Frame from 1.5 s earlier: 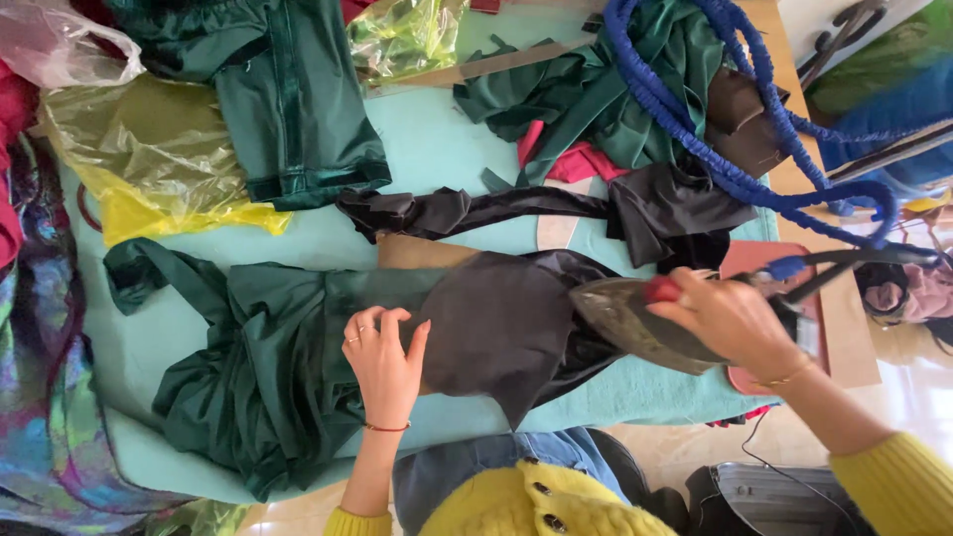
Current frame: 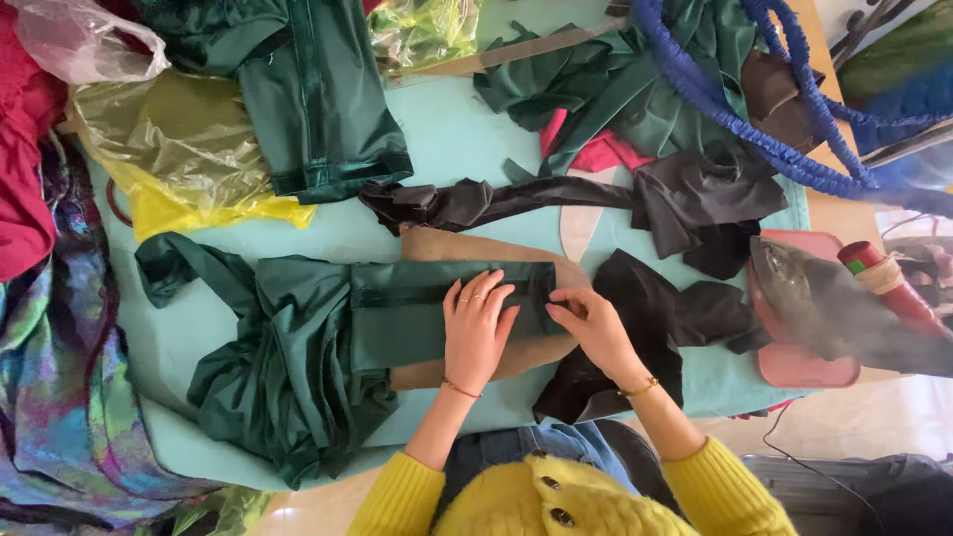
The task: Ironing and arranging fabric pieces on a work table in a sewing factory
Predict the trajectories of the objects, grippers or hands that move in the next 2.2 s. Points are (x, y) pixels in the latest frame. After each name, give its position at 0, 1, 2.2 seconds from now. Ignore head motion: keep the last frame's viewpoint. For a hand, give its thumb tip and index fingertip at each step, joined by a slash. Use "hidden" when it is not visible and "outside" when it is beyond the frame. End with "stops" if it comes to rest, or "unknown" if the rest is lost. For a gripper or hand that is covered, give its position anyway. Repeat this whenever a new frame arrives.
left hand: (517, 305)/(511, 290) (477, 298)/(482, 286) (530, 353)/(524, 320)
right hand: (552, 308)/(553, 300) (508, 320)/(523, 254) (574, 321)/(571, 283)

